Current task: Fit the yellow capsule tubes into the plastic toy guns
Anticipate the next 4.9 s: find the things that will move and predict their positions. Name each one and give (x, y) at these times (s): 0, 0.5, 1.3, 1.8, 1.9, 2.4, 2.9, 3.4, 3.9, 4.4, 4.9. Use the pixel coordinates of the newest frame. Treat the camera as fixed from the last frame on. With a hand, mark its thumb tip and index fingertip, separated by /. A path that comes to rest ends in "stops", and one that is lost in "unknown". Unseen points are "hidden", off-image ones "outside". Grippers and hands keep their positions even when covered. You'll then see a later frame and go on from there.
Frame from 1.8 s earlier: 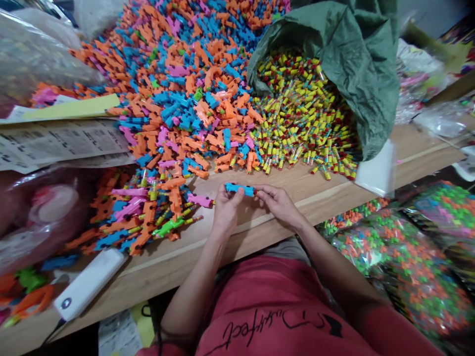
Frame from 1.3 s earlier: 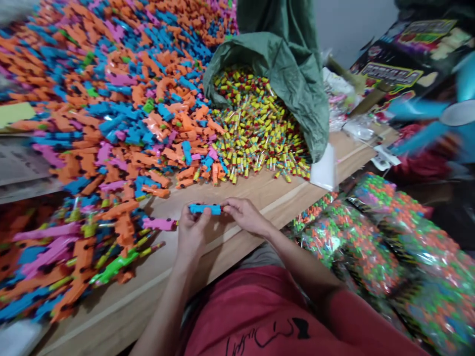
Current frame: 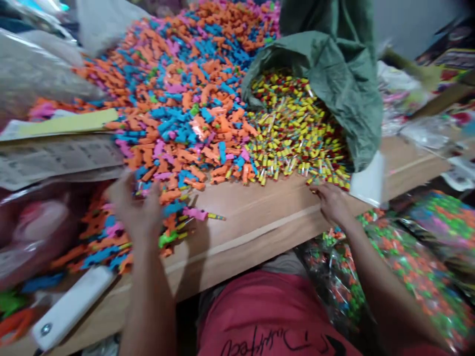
orange toy gun: hidden (211, 184) (240, 206) (245, 210) (245, 213) (150, 210) hidden hidden hidden hidden hidden
yellow capsule tube: (315, 186) (276, 201) (254, 206) (257, 210) (256, 211) (170, 201) hidden hidden hidden hidden hidden
orange toy gun: hidden hidden hidden hidden hidden hidden (213, 176) (235, 196) (239, 202) (242, 207) (195, 185)
yellow capsule tube: hidden hidden (236, 192) (236, 192) (236, 192) (234, 192) (243, 210) (246, 199) (245, 203) (250, 206) (237, 197)
right hand: (313, 191)/(308, 190) (275, 201)/(272, 201) (252, 209)/(248, 202) (251, 213)/(246, 208) (251, 216)/(247, 212) (239, 200)/(231, 197) (244, 209)/(239, 211) (245, 201)/(239, 196) (243, 206)/(238, 201) (245, 208)/(240, 206) (301, 184)/(296, 182)

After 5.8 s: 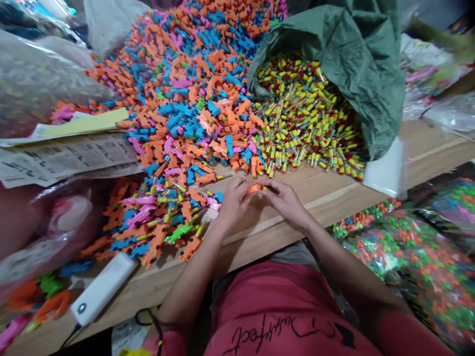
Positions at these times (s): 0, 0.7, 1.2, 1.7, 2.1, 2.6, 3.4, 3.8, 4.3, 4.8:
orange toy gun: (254, 189) (257, 198) (163, 191) hidden hidden hidden hidden hidden hidden hidden
yellow capsule tube: (264, 187) (266, 196) (174, 182) hidden hidden hidden hidden hidden hidden hidden
orange toy gun: hidden hidden (254, 165) (247, 165) (253, 181) (254, 188) (256, 195) (227, 194) hidden hidden
yellow capsule tube: hidden hidden (271, 171) (268, 189) (267, 179) (265, 187) (266, 197) (244, 192) hidden hidden
yellow capsule tube: hidden hidden hidden hidden hidden hidden hidden hidden (267, 179) (266, 189)
left hand: (255, 191)/(258, 185) (255, 200)/(263, 193) (188, 182)/(190, 173) (255, 169)/(253, 164) (250, 188)/(255, 180) (254, 192)/(257, 186) (248, 197)/(260, 189) (217, 198)/(228, 191) (223, 187)/(224, 183) (204, 178)/(211, 171)
right hand: (262, 191)/(256, 184) (262, 199)/(259, 197) (274, 176)/(267, 178) (268, 191)/(262, 191) (269, 186)/(262, 181) (265, 189)/(257, 185) (263, 192)/(257, 192) (261, 190)/(256, 191) (269, 182)/(262, 184) (268, 190)/(263, 192)

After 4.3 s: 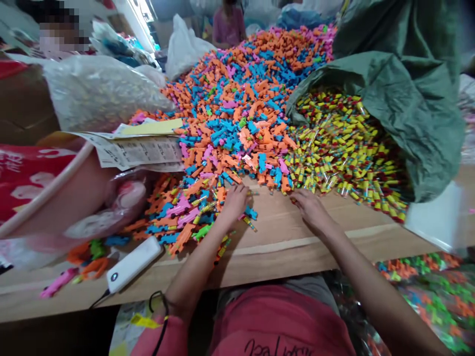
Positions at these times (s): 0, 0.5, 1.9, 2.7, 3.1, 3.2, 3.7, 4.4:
orange toy gun: hidden (229, 176) (278, 210) hidden hidden hidden hidden hidden
yellow capsule tube: (294, 197) (292, 206) (286, 210) (238, 182) hidden hidden hidden hidden
orange toy gun: hidden hidden hidden hidden (240, 181) (246, 185) (244, 186) (257, 193)
yellow capsule tube: hidden hidden hidden (308, 197) (299, 209) (296, 207) (289, 206) (278, 205)
left hand: (249, 196)/(251, 193) (234, 185)/(241, 179) (271, 210)/(283, 205) (227, 185)/(235, 179) (243, 188)/(249, 185) (245, 191)/(251, 186) (243, 194)/(247, 190) (263, 195)/(253, 189)
right hand: (296, 201)/(288, 201) (294, 209)/(287, 209) (285, 210)/(278, 208) (310, 200)/(304, 203) (300, 209)/(296, 210) (295, 207)/(291, 207) (261, 196)/(251, 190) (274, 206)/(271, 199)

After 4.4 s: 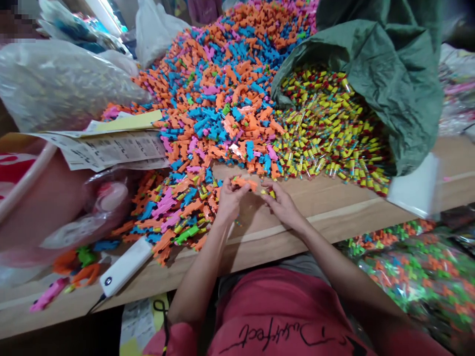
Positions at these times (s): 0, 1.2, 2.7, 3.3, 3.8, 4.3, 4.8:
orange toy gun: (245, 183) (262, 207) (185, 180) hidden hidden hidden hidden
yellow capsule tube: (268, 193) (277, 210) (196, 173) hidden hidden hidden hidden
orange toy gun: hidden hidden (251, 166) (254, 171) (264, 194) (263, 202) (265, 214)
yellow capsule tube: hidden hidden (288, 195) (280, 198) (273, 190) (272, 197) hidden
left hand: (251, 184)/(241, 179) (263, 209)/(258, 206) (205, 176)/(202, 168) (257, 172)/(258, 169) (269, 194)/(267, 185) (268, 196)/(264, 201) (264, 210)/(261, 215)
right hand: (263, 194)/(260, 187) (262, 212)/(258, 211) (283, 195)/(280, 187) (275, 202)/(273, 197) (275, 193)/(269, 188) (273, 201)/(263, 196) (271, 213)/(262, 213)

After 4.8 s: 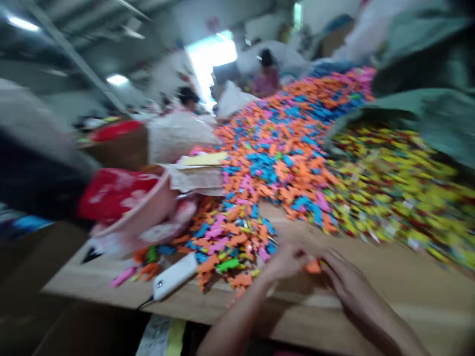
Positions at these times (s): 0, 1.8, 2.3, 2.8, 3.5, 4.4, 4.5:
orange toy gun: (313, 266) (240, 281) (240, 281) (240, 281) hidden hidden hidden
blue toy gun: (301, 204) (301, 204) (301, 204) (301, 204) (304, 197) (321, 241) (318, 242)
yellow capsule tube: hidden hidden hidden (374, 231) (370, 231) (334, 240) (331, 242)

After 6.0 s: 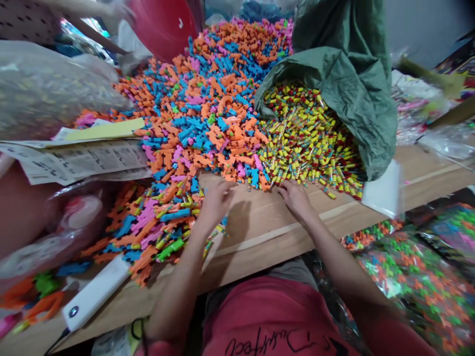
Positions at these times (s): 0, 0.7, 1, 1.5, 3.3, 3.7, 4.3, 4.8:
blue toy gun: (255, 178) (258, 195) (256, 201) (256, 204) hidden hidden (200, 211) (200, 211)
yellow capsule tube: (280, 185) (268, 189) (265, 200) (266, 203) (173, 200) hidden hidden hidden
orange toy gun: hidden hidden (229, 181) (229, 181) (229, 181) (231, 183) (249, 197) (254, 204)
left hand: (233, 190)/(236, 185) (253, 200)/(259, 194) (253, 200)/(255, 200) (256, 201)/(257, 204) (183, 203)/(186, 196) (235, 192)/(237, 179) (240, 196)/(250, 190) (252, 208)/(254, 202)
right hand: (280, 188)/(278, 189) (268, 194)/(262, 186) (264, 201)/(257, 195) (264, 204)/(256, 197) unknown

